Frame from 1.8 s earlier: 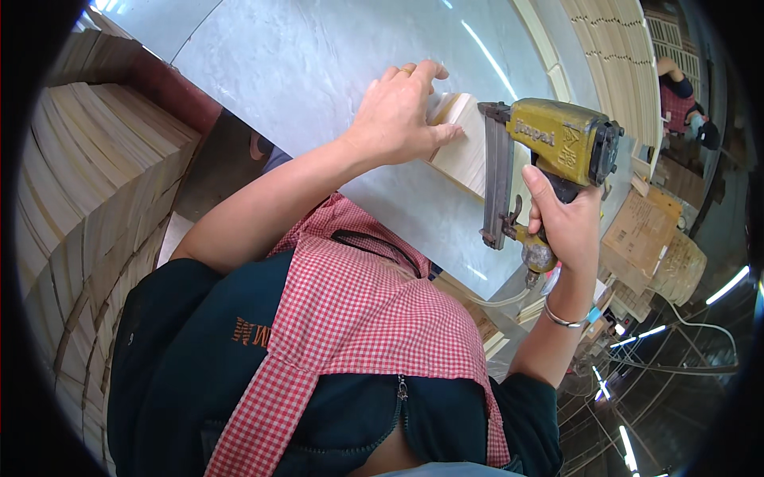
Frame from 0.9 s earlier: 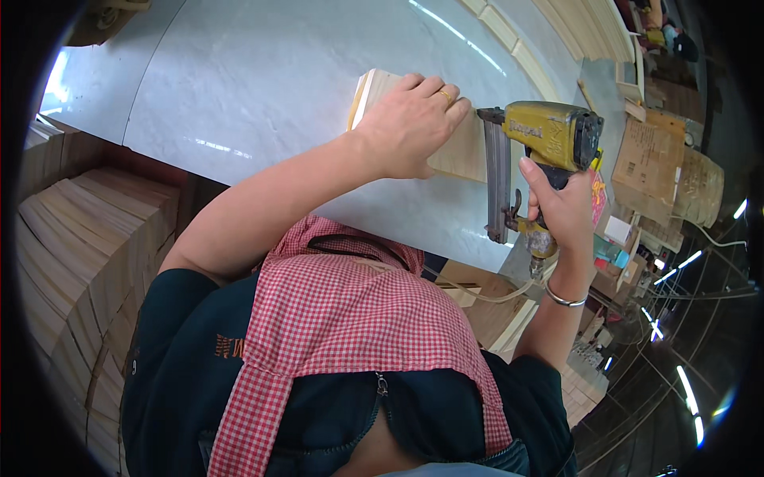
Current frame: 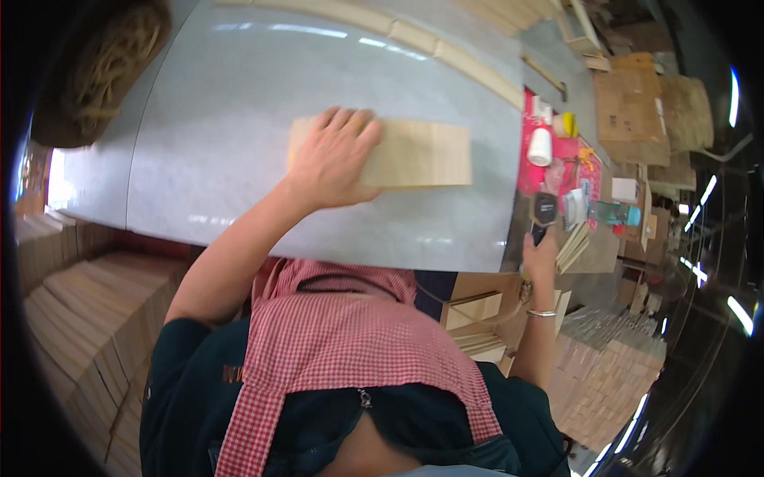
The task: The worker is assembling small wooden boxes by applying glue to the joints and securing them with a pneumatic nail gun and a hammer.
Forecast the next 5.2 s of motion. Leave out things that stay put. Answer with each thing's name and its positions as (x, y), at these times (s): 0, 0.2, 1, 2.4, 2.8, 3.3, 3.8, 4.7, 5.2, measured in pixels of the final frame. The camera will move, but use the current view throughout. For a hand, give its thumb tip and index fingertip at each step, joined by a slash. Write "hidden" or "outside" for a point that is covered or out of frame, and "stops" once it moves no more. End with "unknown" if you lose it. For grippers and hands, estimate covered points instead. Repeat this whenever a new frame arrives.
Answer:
wooden box with base: (382, 153) (388, 154) (384, 161) (380, 135) (378, 134) (377, 135) (387, 131) (378, 149) (376, 156)
wooden-handled hammer: (546, 76) (546, 76) hidden (369, 174) (364, 178) (404, 157) (355, 200) (567, 113) (550, 84)
left hand: (372, 179)/(374, 134) (367, 181)/(368, 141) (374, 193)/(360, 156) (427, 190)/(430, 154) (425, 187)/(427, 151) (426, 191)/(428, 157) (425, 184)/(429, 152) (386, 221)/(397, 175) (380, 219)/(400, 164)
right hand: (527, 235)/(540, 225) (527, 247)/(540, 238) (535, 82)/(538, 80) (415, 233)/(402, 196) (405, 239)/(389, 202) (416, 239)/(414, 195) (398, 245)/(383, 211) (556, 131)/(557, 131) (537, 68)/(533, 75)

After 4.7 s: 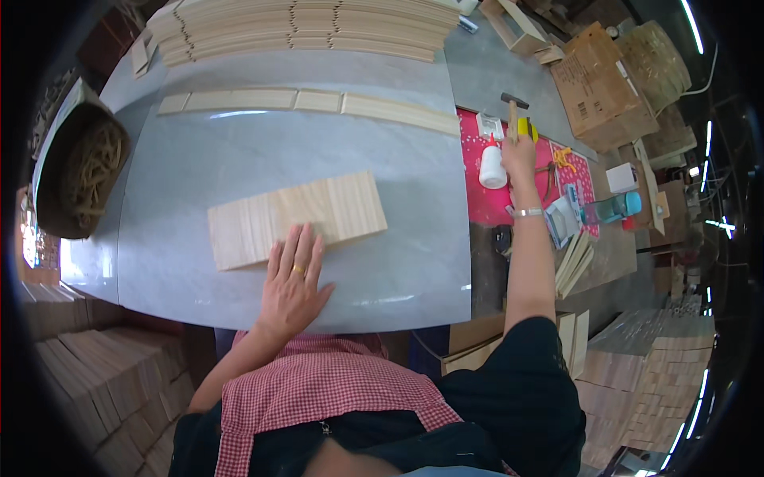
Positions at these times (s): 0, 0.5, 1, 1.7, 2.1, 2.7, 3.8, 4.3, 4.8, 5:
wooden box with base: (298, 219) (294, 227) (206, 172) (178, 237) (102, 268) hidden hidden hidden hidden hidden
wooden-handled hammer: (513, 117) (492, 94) (481, 94) stops
foldable wooden frame strip: (301, 100) (301, 100) (301, 100) (301, 100) (301, 100) (301, 100) (301, 100) (301, 100) (298, 101) (275, 125)
left hand: (327, 287)/(318, 242) (314, 287)/(314, 230) (179, 175)/(206, 156) (153, 245)/(185, 210) (154, 350)/(101, 307) unknown
right hand: (507, 141)/(510, 140) (472, 82)/(472, 91) (372, 151)/(359, 153) (239, 254)/(241, 260) (211, 310)/(196, 265) (196, 361)/(176, 330) (224, 359)/(211, 345) (287, 212)/(283, 191) (426, 117)/(422, 114) (440, 166)/(437, 161)

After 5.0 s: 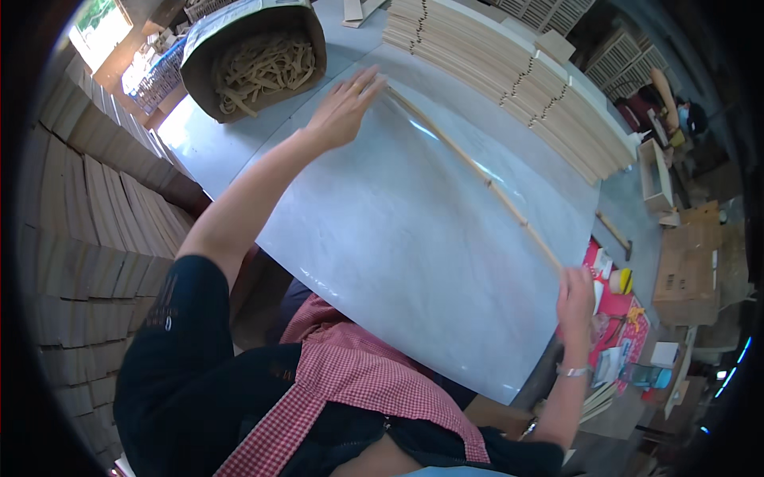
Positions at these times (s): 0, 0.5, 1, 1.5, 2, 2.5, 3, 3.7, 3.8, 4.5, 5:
foldable wooden frame strip: (480, 173) (452, 217) (403, 256) (388, 266) (385, 258) (357, 246) (347, 241) (397, 270) stops
tan rubber band: hidden hidden hidden hidden hidden hidden (289, 121) (348, 221) (352, 219) (370, 211) (388, 264)
left hand: (357, 110)/(380, 77) (340, 153)/(353, 141) (350, 209)/(352, 188) (361, 220)/(364, 193) (346, 265)/(357, 203) (345, 270)/(359, 213) (340, 275)/(358, 216) (335, 271)/(354, 201) (334, 270)/(354, 200) (337, 269)/(356, 207) (331, 264)/(350, 209)
right hand: (565, 280)/(565, 275) (550, 312)/(560, 293) (437, 289)/(437, 282) (407, 280)/(416, 278) (413, 282)/(420, 276) (285, 135)/(289, 127) (319, 111)/(322, 112) (348, 234)/(354, 233) (348, 239)/(353, 237) (343, 244)/(347, 242) (378, 318)/(380, 311)

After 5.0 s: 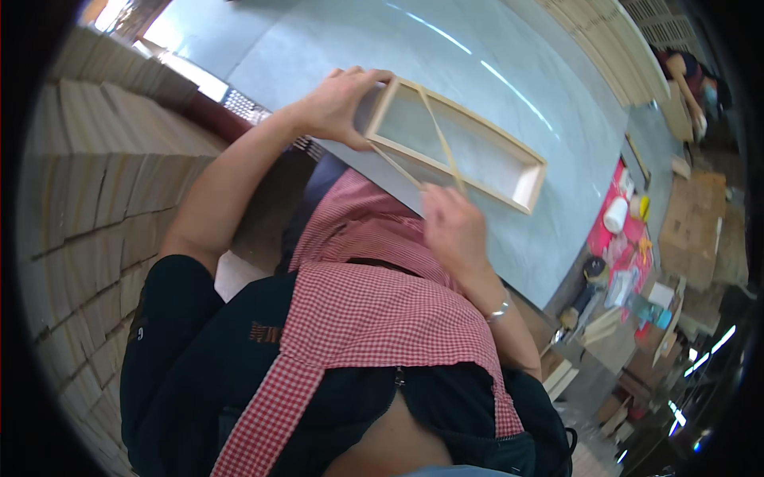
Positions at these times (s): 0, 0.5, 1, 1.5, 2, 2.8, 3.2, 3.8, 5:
foldable wooden frame strip: (457, 145) (448, 146) (456, 145) (456, 142) (455, 150) (470, 148) (469, 151) (478, 126) (478, 126)
white glue bottle with red nozzle: (616, 213) (616, 213) (616, 213) (616, 213) (616, 213) (616, 213) (616, 213) (617, 213) (487, 146)
left hand: (366, 143)/(392, 81) (354, 144)/(379, 79) (366, 126)/(373, 116) (366, 124)/(369, 109) (361, 133)/(365, 118) (399, 122)/(405, 98) (379, 128)/(386, 99) (423, 148)/(437, 138) (460, 211)/(475, 172)
right hand: (429, 202)/(431, 194) (527, 206)/(536, 171) (525, 206)/(535, 173) (537, 202)/(537, 186) (522, 212)/(519, 197) (551, 203)/(542, 187) (532, 214)/(547, 192) (612, 206)/(620, 221) (501, 151)/(519, 134)

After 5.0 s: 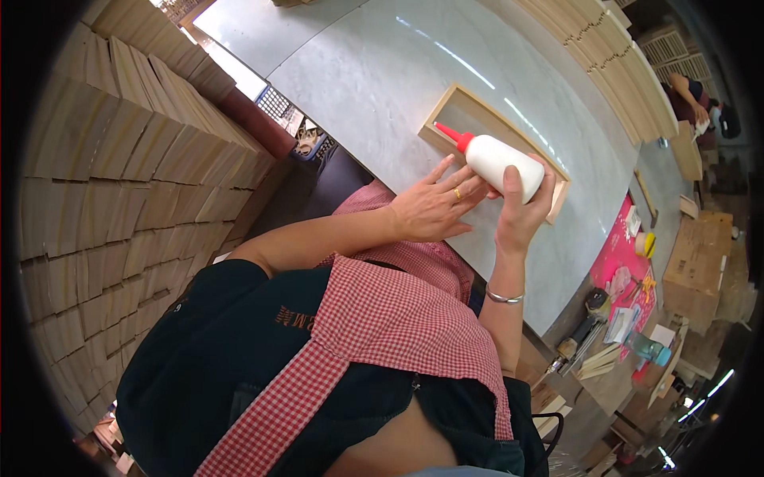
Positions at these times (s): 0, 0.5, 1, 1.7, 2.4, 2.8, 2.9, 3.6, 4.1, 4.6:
white glue bottle with red nozzle: (499, 163) (496, 149) (505, 122) (558, 178) (591, 229) (587, 248) (583, 258) (488, 168) (537, 218) (572, 266)
left hand: (470, 228)/(487, 192) (468, 228)/(480, 196) (468, 228)/(477, 197) (465, 226)/(477, 195) (461, 223)/(472, 192) stops
right hand: (512, 169)/(530, 156) (494, 154)/(524, 140) (498, 129)/(534, 119) (552, 179)/(583, 177) (587, 227)/(612, 234) (583, 249)/(607, 254) (579, 260)/(603, 263) (488, 174)/(521, 162) (538, 222)/(565, 217) (571, 266)/(593, 268)

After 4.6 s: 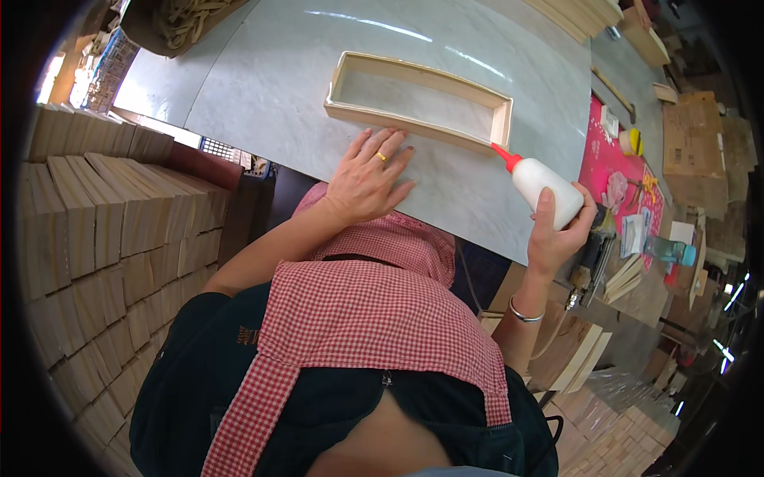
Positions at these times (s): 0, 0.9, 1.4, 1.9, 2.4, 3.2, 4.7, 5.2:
foldable wooden frame strip: (420, 101) (420, 101) (420, 101) (420, 101) (420, 101) (420, 101) (413, 127) (409, 126)
white glue bottle with red nozzle: (544, 190) (610, 155) (607, 152) stops
thin wooden panel: hidden hidden (512, 328) (511, 328) (505, 330) (538, 124) (423, 95) (426, 95)
left hand: (409, 183)/(409, 152) (387, 183)/(394, 155) (378, 170)/(387, 145) (380, 169)/(391, 145) (390, 176)/(397, 149) (358, 151)/(355, 134) unknown
right hand: (546, 190)/(573, 184) (604, 148)/(609, 160) (550, 342)/(544, 351) (485, 322)/(483, 344) (477, 326)/(482, 346) (538, 221)/(581, 181) (504, 142)/(515, 111) (503, 154)/(508, 160)

